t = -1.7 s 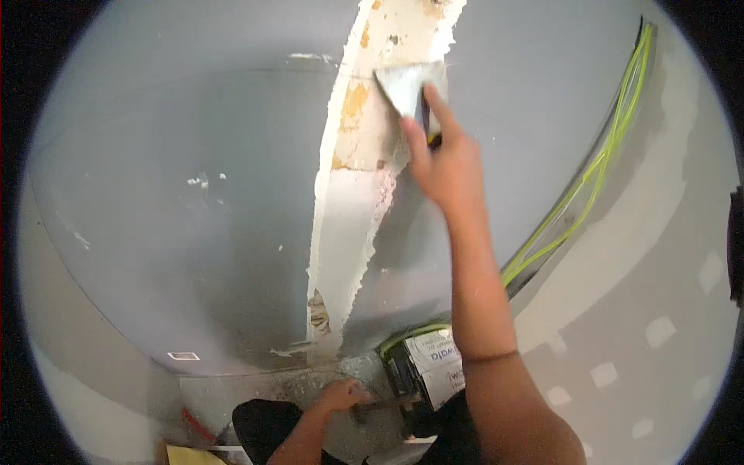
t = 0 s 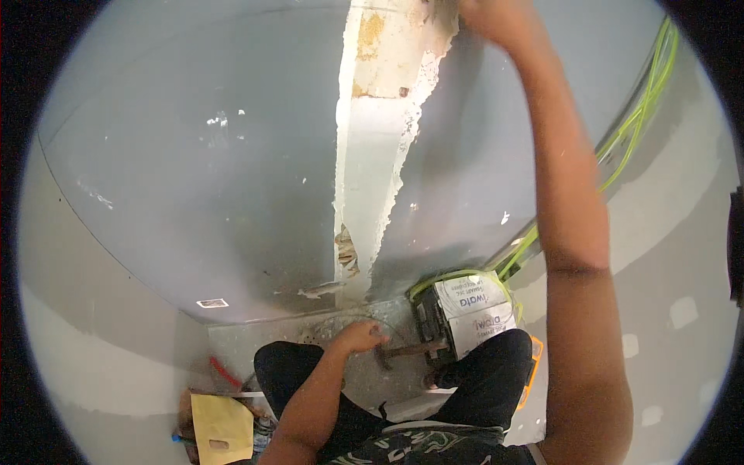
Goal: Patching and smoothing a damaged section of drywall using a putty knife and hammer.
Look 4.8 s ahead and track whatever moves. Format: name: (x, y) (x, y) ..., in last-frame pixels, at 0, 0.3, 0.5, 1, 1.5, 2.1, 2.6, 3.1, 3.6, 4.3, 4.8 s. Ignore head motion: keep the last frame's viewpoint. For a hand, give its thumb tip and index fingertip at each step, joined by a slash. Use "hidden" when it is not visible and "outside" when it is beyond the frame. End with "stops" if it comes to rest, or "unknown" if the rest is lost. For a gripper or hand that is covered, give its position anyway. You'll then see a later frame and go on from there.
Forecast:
putty knife with black and yellow handle: (446, 12) (452, 58) (454, 89) (417, 251) (424, 291) (399, 197) (379, 247) (413, 255) (447, 308) (452, 307) (450, 286)
left hand: (388, 335)/(377, 325) (390, 336)/(379, 328) (392, 345)/(380, 335) (385, 340)/(374, 334) (402, 331)/(392, 324) (404, 337)/(393, 330) (396, 334)/(386, 327) (398, 332)/(392, 324) (345, 236)/(358, 236) (334, 203)/(349, 204) (349, 286)/(351, 287)
right hand: outside outside (445, 105)/(463, 71) (410, 264)/(424, 234) (436, 304)/(435, 289) (429, 194)/(415, 182) (404, 241)/(390, 234) (434, 255)/(426, 244) (461, 317)/(462, 308) (465, 314)/(464, 304) (452, 312)/(453, 306)

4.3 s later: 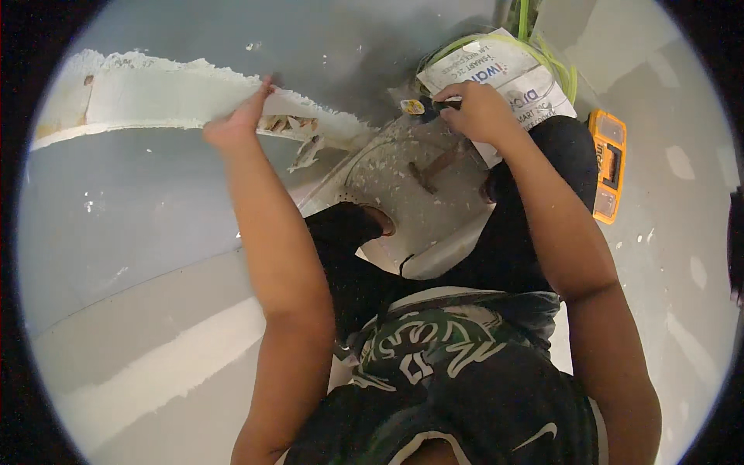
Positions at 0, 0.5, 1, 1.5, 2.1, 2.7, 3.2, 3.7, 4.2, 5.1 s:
putty knife with black and yellow handle: (423, 107) (413, 80) (357, 190) (356, 157) (356, 143) (370, 101) (367, 97) (346, 129) (355, 131) (360, 150)
left hand: (217, 107)/(241, 87) (290, 154)/(305, 147) (253, 171)/(260, 165) (242, 163)/(253, 157) (245, 170)/(255, 164) (242, 170)/(252, 164) (244, 170)/(254, 164) (244, 169)/(254, 163) (238, 169)/(248, 163) (240, 184)/(250, 180)
right hand: (448, 109)/(444, 96) (430, 113)/(438, 101) (350, 186)/(351, 187) (345, 169)/(350, 169) (351, 160)/(355, 159) (354, 120)/(356, 114) (345, 132)/(351, 127) (337, 142)/(340, 147) (342, 145)/(344, 152) (343, 175)/(345, 177)

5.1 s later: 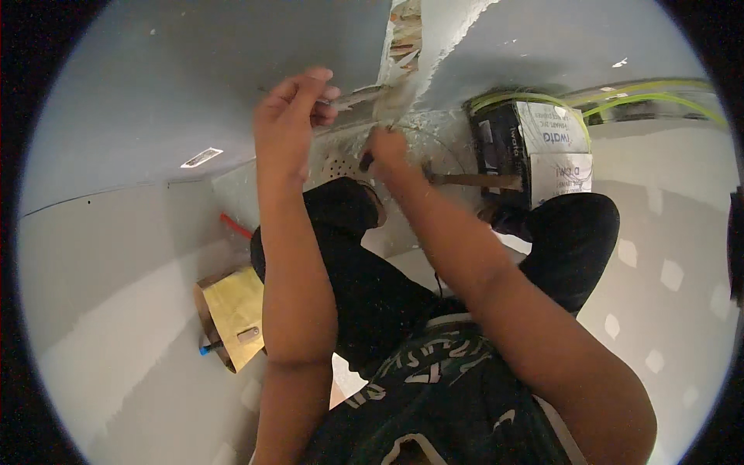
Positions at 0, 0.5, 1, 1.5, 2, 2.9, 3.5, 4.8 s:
putty knife with black and yellow handle: (392, 123) (387, 149) (418, 102) (390, 121) (383, 154) (402, 120) (386, 141) (424, 86)
left hand: (302, 88)/(310, 90) (344, 51)/(354, 54) (331, 69)/(336, 71) (322, 74)/(328, 76) (339, 63)/(351, 64) unknown
right hand: (357, 141)/(357, 144) (400, 133)/(400, 134) (395, 111)/(394, 112) (356, 139)/(357, 137) (374, 150)/(375, 149) (392, 136)/(391, 130) (371, 145)/(372, 144) (410, 89)/(415, 92)

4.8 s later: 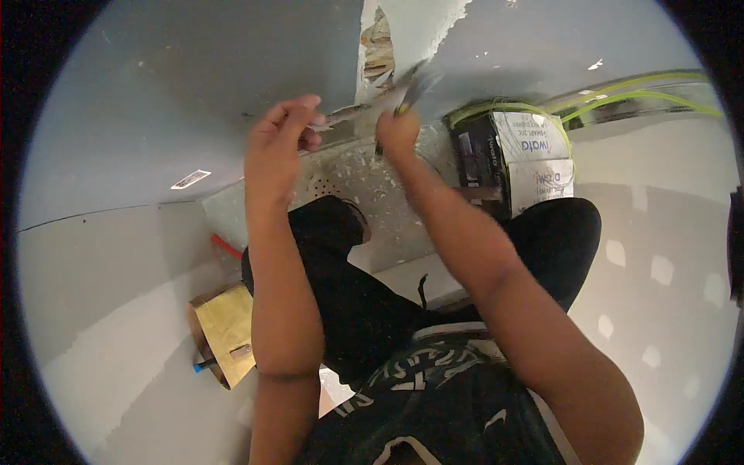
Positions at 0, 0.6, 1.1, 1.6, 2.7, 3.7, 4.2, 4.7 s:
putty knife with black and yellow handle: (407, 102) (387, 160) (382, 136) (384, 103) (400, 101) (382, 127) (385, 112) (374, 117)
left hand: (316, 94)/(325, 94) (310, 91)/(320, 91) (304, 93)/(314, 92) (288, 96)/(298, 95) (291, 92)/(304, 92) (298, 93)/(307, 97) (301, 88)/(313, 89) (344, 115)/(343, 114)
right hand: (393, 106)/(398, 109) (380, 161)/(385, 164) (371, 133)/(372, 134) (365, 117)/(364, 116) (375, 117)/(375, 119) (370, 130)/(372, 132) (366, 121)/(364, 123) (357, 128)/(349, 131)

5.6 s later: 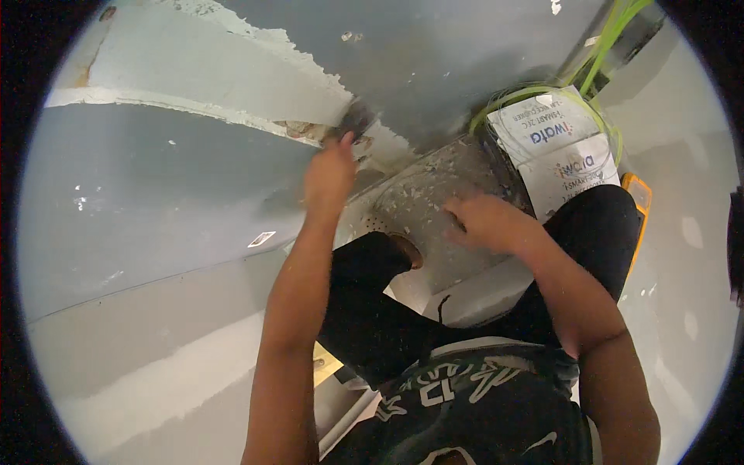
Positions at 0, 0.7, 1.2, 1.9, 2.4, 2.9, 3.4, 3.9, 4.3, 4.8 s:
putty knife with black and yellow handle: (352, 126) (367, 113) (362, 121) (343, 159) (345, 144) (358, 107) (335, 126) (362, 106) (322, 173) (328, 180)
left hand: (346, 140)/(335, 156) (361, 127)/(348, 140) (355, 136)/(342, 150) (350, 164)/(345, 171) (349, 150)/(341, 164) (352, 120)/(338, 138) (332, 135)/(322, 156) (354, 118)/(339, 135) (324, 176)/(314, 189) (332, 181)/(321, 194)
right hand: (453, 229)/(453, 206) (461, 248)/(457, 218) (463, 247)/(461, 221) (468, 239)/(463, 208) (468, 244)/(463, 213) (467, 248)/(462, 218) (465, 253)/(460, 225) stops

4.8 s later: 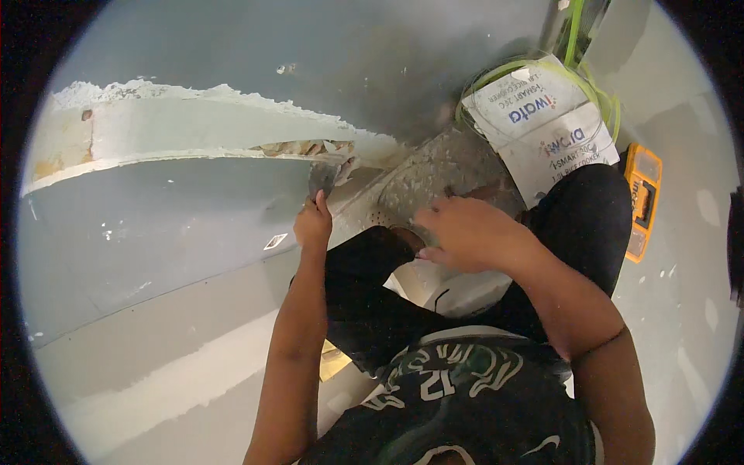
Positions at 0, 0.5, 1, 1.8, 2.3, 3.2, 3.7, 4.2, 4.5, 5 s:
putty knife with black and yellow handle: (321, 185) (330, 185) (343, 180) (361, 189) (361, 190) (368, 187) (370, 182) (362, 187) (362, 185) (371, 188)
left hand: (323, 186)/(317, 198) (332, 187)/(325, 198) (347, 182)/(338, 190) (364, 191)/(355, 200) (365, 191)/(357, 199) (375, 186)/(368, 192) (373, 180)/(371, 188) (369, 180)/(367, 189) (367, 181)/(362, 191) (372, 184)/(370, 195)

